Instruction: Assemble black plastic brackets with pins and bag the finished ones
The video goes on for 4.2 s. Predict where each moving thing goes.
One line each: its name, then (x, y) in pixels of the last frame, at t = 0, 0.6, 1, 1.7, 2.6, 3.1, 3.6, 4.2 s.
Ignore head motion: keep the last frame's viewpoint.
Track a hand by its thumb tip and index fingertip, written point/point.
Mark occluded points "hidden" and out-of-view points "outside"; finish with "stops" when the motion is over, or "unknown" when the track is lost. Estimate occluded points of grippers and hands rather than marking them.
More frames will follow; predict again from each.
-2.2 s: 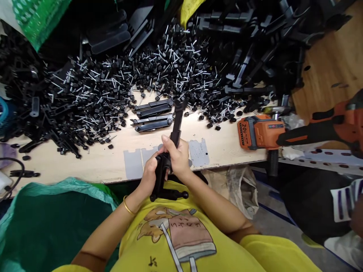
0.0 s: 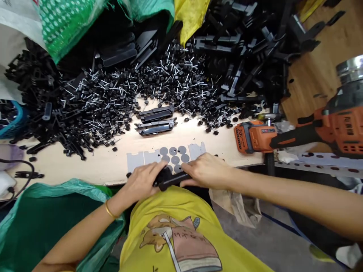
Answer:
black folding plastic bracket: (171, 178) (152, 186) (168, 172) (161, 143) (156, 129) (160, 130) stops
black plastic bracket channel: hidden hidden hidden hidden (155, 83) (182, 149) (173, 149) (182, 157)
short black ball-end link: hidden hidden hidden hidden hidden hidden (81, 147) (153, 155)
right hand: (181, 184)/(188, 173) (156, 192)/(172, 198) unknown

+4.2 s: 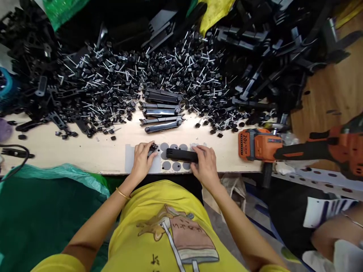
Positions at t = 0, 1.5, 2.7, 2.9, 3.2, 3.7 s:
black plastic bracket channel: (182, 155) (178, 148) (178, 148) (177, 148) (178, 148) (178, 145)
short black ball-end link: (152, 149) (167, 147) (164, 147) (164, 147) (166, 146) (169, 142)
left hand: (155, 152)/(154, 143) (170, 149)/(171, 141) (164, 149)/(166, 140) (167, 148)/(167, 139) (168, 147)/(168, 139) (170, 143)/(169, 137)
right hand: (193, 162)/(190, 148) (175, 152)/(173, 137) (177, 152)/(171, 140) (175, 153)/(170, 139) stops

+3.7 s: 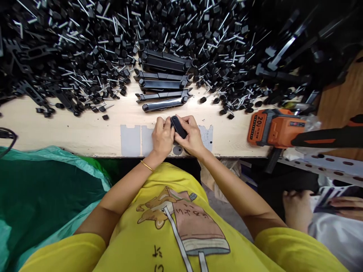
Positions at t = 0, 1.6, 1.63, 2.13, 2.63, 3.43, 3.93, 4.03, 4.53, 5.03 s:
black plastic bracket channel: (179, 127) (183, 141) (183, 141) (170, 128) (168, 133) (167, 150) (171, 156) (173, 159) (172, 151) (165, 131)
short black ball-end link: (169, 124) (162, 124) (163, 124) hidden hidden (173, 179) (176, 187) (178, 190) (171, 181) (162, 166)
long black forked bracket arm: hidden hidden hidden (217, 127) (196, 120) (201, 118) (199, 128) (198, 127) (202, 130) (197, 133)
left hand: (170, 125)/(170, 118) (178, 138)/(185, 137) (179, 138)/(185, 137) (169, 133)/(168, 128) (181, 131)/(176, 128) (173, 149)/(172, 142) (171, 157)/(171, 152) (171, 158)/(172, 153) (167, 154)/(168, 147) (166, 135)/(172, 123)

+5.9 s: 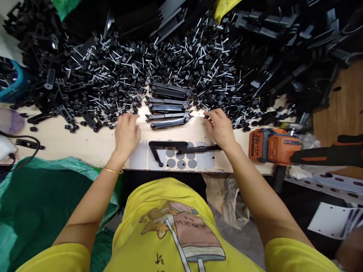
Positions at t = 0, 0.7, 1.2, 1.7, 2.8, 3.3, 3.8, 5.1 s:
black plastic bracket channel: (168, 144) (168, 144) (170, 144) (170, 144) (162, 154) (170, 191) (184, 165) (167, 137)
long black forked bracket arm: (199, 150) (202, 148) (203, 149) (203, 151) (197, 160) (190, 193) (203, 167) (170, 130)
metal pin with black head: (205, 116) (190, 142) hidden hidden hidden hidden hidden hidden
left hand: (138, 128)/(143, 120) (144, 146)/(147, 143) (152, 146)/(156, 142) (153, 145)/(154, 141) (164, 156)/(172, 148) (184, 217)/(185, 179) (197, 174)/(202, 154) (115, 102)/(114, 86)
right hand: (206, 120)/(203, 117) (192, 146)/(189, 142) (188, 157)/(184, 143) (187, 151)/(184, 139) (177, 166)/(177, 153) (185, 217)/(194, 206) unknown

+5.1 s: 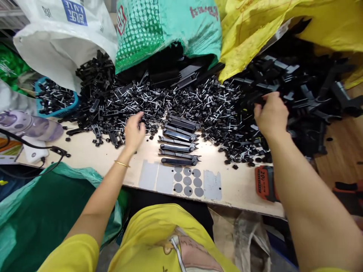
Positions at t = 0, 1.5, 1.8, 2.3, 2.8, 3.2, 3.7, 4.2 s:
black plastic bracket channel: hidden (194, 172) (189, 176) (184, 176) (189, 179) (187, 177) (190, 175) (191, 177)
short black ball-end link: hidden (162, 176) (161, 178) (168, 178) (169, 179) (174, 175) (179, 171) (182, 172)
left hand: (142, 126)/(144, 115) (167, 178)/(164, 172) (166, 180)/(163, 170) (171, 179)/(173, 172) (168, 182)/(172, 172) (177, 177)/(175, 171) (181, 174)/(181, 166) (184, 174)/(182, 167)
right hand: (258, 105)/(259, 97) (215, 179)/(207, 178) (209, 183)/(212, 173) (187, 182)/(189, 177) (189, 184)/(192, 181) (189, 182)/(185, 171) (191, 182)/(186, 167) (192, 183)/(186, 167)

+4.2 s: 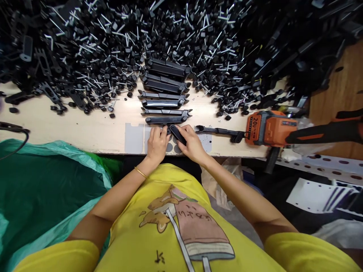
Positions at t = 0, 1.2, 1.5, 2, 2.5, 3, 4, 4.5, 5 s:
black plastic bracket channel: (178, 135) (175, 138) (175, 137) (179, 138) (178, 139) (178, 142) (176, 146) (176, 145) (164, 134)
short black ball-end link: (168, 132) (164, 134) (165, 134) (162, 136) (158, 136) (177, 179) (155, 177) (155, 171) hidden
long black forked bracket arm: (220, 132) (220, 132) (220, 132) (220, 132) (240, 119) (214, 115) (207, 129) (204, 132) (199, 136)
left hand: (170, 134)/(168, 127) (168, 137)/(168, 129) (167, 136)/(168, 128) (167, 140)/(166, 128) (183, 140)/(186, 139) (183, 141)/(183, 139) (172, 148)/(174, 143) (172, 144)/(174, 139) (168, 136)/(176, 129)
right hand: (179, 141)/(172, 126) (179, 144)/(168, 128) (179, 143)/(169, 128) (191, 143)/(187, 126) (231, 134)/(236, 134) (199, 121)/(200, 124) (193, 130)/(194, 134) (193, 129)/(191, 135) (189, 145)/(191, 137)

